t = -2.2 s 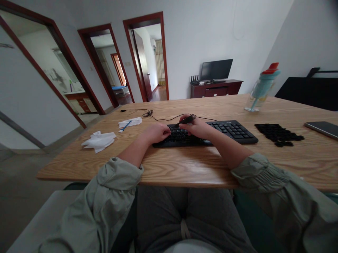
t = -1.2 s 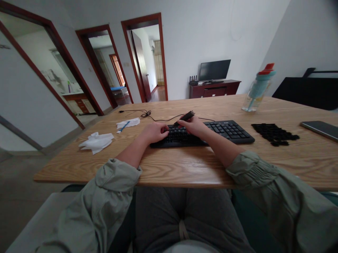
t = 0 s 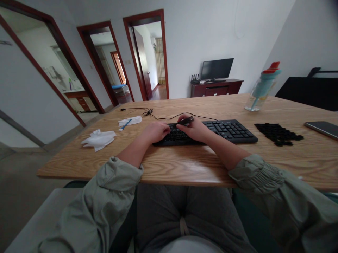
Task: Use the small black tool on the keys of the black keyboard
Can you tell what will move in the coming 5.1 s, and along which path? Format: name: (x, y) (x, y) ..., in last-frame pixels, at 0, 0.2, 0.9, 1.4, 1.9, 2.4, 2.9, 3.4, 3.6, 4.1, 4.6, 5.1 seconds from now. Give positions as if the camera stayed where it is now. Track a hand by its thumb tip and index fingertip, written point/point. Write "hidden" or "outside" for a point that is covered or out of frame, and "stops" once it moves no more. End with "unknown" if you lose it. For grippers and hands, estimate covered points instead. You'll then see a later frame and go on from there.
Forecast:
small black keycap puller tool: (184, 122) (185, 120) (183, 124) (182, 123) (176, 118) (174, 114) (184, 115) (183, 114) (184, 116) (185, 118) (184, 118) (183, 119)
left hand: (168, 132)/(169, 134) (168, 130)/(168, 132) (168, 132)/(167, 134) (169, 132)/(169, 134) (168, 131)/(168, 134) (169, 133)/(169, 135) (171, 132)/(171, 134) (172, 132)/(170, 133) (167, 129)/(168, 129) (167, 128)/(167, 127) (168, 131)/(169, 131) (168, 131)/(169, 133)
right hand: (178, 126)/(178, 124) (178, 123)/(180, 122) (178, 128)/(177, 126) (177, 129)/(176, 126) (173, 125)/(171, 124) (171, 122)/(170, 121) (181, 121)/(179, 119) (179, 121)/(177, 119) (180, 125)/(177, 122) (176, 126)/(177, 127) stops

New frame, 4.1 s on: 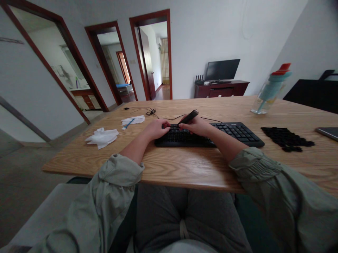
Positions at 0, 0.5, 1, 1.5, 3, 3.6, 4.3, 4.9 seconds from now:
left hand: (170, 128)/(170, 127) (171, 131)/(172, 131) (170, 131)/(172, 133) (170, 130)/(172, 132) (170, 131)/(171, 131) (172, 131)/(169, 133) (174, 132)/(172, 134) (171, 128)/(173, 124)

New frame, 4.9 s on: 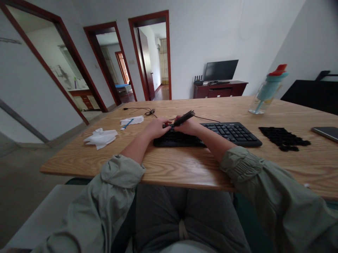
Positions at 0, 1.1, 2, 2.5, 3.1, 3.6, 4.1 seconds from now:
small black keycap puller tool: (183, 119) (174, 114) (172, 115) (173, 114) (172, 112) (175, 112) (177, 110)
left hand: (170, 128)/(172, 124) (171, 132)/(173, 128) (172, 130)/(172, 129) (174, 131)/(171, 130) (176, 134)/(172, 129) (176, 133)/(175, 130) unknown
right hand: (175, 129)/(175, 126) (173, 128)/(171, 129) (171, 125)/(169, 121) (170, 118)/(171, 121) (161, 106)/(167, 114) (166, 103)/(168, 113) (168, 98)/(165, 106)

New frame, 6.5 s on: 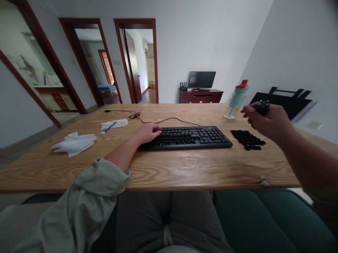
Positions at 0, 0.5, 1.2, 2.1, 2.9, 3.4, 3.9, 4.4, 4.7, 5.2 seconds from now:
small black keycap puller tool: (259, 108) (181, 120) (182, 117) (174, 125) (175, 125) (174, 125) (175, 125) (175, 125) (177, 129) (177, 129)
left hand: (161, 132)/(162, 130) (157, 135)/(159, 134) (156, 136)/(161, 136) (159, 136)/(160, 133) (157, 135)/(159, 133) (156, 135)/(159, 134) (156, 135)/(159, 134) (158, 136)/(160, 136) stops
right hand: (243, 109)/(243, 114) (177, 110)/(175, 120) (178, 113)/(178, 117) (167, 125)/(167, 126) (168, 127)/(171, 128) (168, 127)/(170, 127) (168, 127)/(170, 127) (168, 127)/(172, 128) (169, 131)/(173, 130) (169, 131)/(172, 131)

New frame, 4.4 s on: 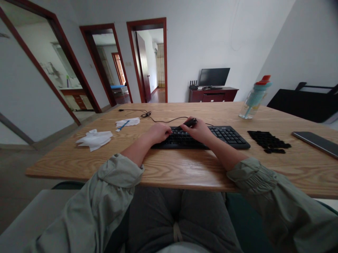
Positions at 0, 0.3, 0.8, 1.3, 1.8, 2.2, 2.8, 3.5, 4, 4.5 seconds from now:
small black keycap puller tool: (188, 124) (190, 128) (190, 128) (190, 129) (190, 130) (198, 122) (201, 123) (201, 124) (201, 128) (202, 129)
left hand: (170, 134)/(171, 135) (170, 134)/(170, 135) (170, 135)/(171, 136) (169, 135)/(169, 135) (168, 137)/(169, 137) (177, 133)/(177, 133) (182, 134)/(182, 134) (181, 134)/(181, 134) stops
right hand: (181, 126)/(184, 127) (182, 130)/(185, 129) (182, 130)/(184, 130) (182, 130)/(184, 130) (182, 132)/(184, 131) (191, 122)/(194, 124) (195, 122)/(198, 124) (194, 124)/(197, 126) (195, 128)/(198, 129) (196, 130)/(198, 131)

